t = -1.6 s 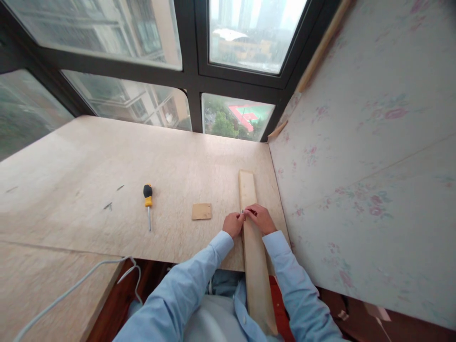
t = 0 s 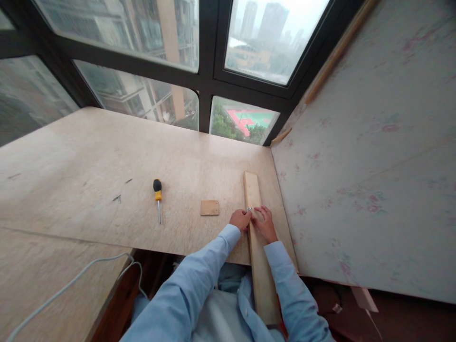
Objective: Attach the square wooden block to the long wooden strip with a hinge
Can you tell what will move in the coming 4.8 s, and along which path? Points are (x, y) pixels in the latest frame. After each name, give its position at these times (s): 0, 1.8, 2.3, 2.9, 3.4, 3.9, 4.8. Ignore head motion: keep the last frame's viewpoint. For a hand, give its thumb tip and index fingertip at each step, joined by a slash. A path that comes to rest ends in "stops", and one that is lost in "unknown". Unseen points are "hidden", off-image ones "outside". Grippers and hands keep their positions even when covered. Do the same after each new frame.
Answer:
yellow and black screwdriver: (158, 196) (163, 191) (234, 182) (280, 196) (286, 197) (279, 193) (275, 195)
right hand: (253, 216)/(254, 209) (161, 186)/(163, 189) (241, 177)/(238, 174) (281, 198)/(285, 191) (286, 199)/(290, 193) (279, 194)/(281, 189) (275, 197)/(278, 190)

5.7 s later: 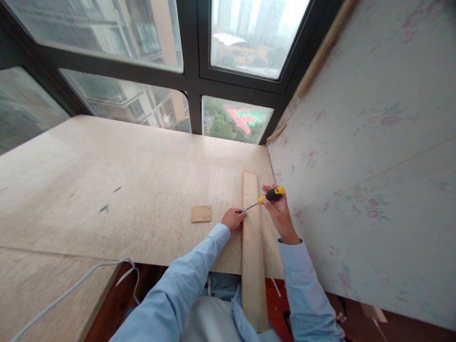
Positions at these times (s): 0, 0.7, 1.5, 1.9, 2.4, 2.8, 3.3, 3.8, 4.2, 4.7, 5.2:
right hand: (265, 199)/(272, 187) (262, 198)/(268, 189) (257, 199)/(274, 189) (259, 201)/(268, 189) (259, 202)/(265, 192) (257, 203)/(261, 192) (259, 204)/(265, 191) (259, 204)/(264, 192) (258, 204)/(265, 192) (259, 203)/(264, 191) (257, 203)/(262, 195)

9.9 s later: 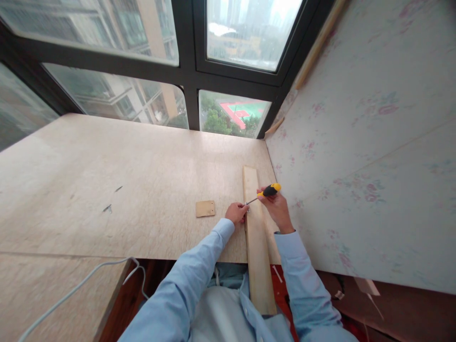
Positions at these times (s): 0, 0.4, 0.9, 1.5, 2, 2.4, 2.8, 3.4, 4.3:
yellow and black screwdriver: (264, 194) (266, 194) (266, 193) (265, 193) (265, 194) (266, 194) (265, 193) (265, 194) (276, 192)
right hand: (259, 195)/(262, 190) (260, 196)/(265, 186) (258, 193)/(266, 188) (256, 193)/(265, 193) (260, 196)/(262, 191) (260, 196)/(262, 187) (257, 194)/(267, 190) (258, 194)/(267, 191) (268, 191)/(276, 190)

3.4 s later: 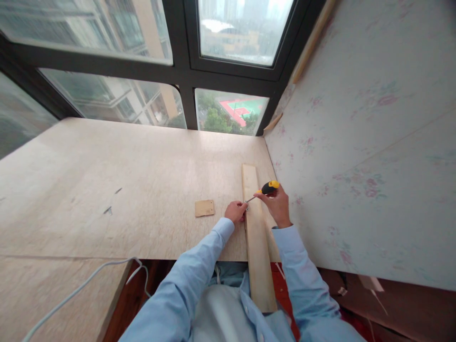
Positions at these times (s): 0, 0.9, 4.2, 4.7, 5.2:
yellow and black screwdriver: (263, 192) (274, 190) (268, 204) stops
small metal screw: (111, 212) (111, 212) (138, 198) (199, 205) (253, 217)
left hand: (247, 204)/(246, 209) (247, 206)/(246, 209) (245, 206)/(248, 208) (234, 202)/(241, 203) (247, 204)/(246, 209)
right hand: (256, 192)/(265, 189) (266, 189)/(274, 188) (142, 199)/(147, 201) (202, 203)/(204, 206) (254, 216)/(251, 217)

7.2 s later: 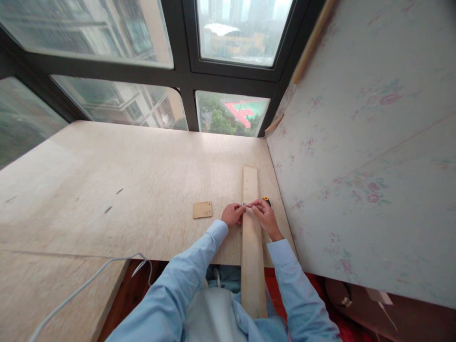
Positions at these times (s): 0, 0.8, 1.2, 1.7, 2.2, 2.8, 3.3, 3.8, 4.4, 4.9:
yellow and black screwdriver: (266, 201) (266, 201) (266, 201) (266, 201) (270, 217) (276, 206) (266, 199) (263, 199) (258, 199) (262, 201)
right hand: (253, 207)/(253, 205) (247, 212)/(246, 211) (247, 211)/(243, 210) (247, 212)/(244, 211) (267, 208)/(269, 204) (280, 202)/(278, 199) (266, 200)/(274, 194) (263, 199)/(269, 193) (259, 201)/(260, 193) (254, 201)/(264, 190)

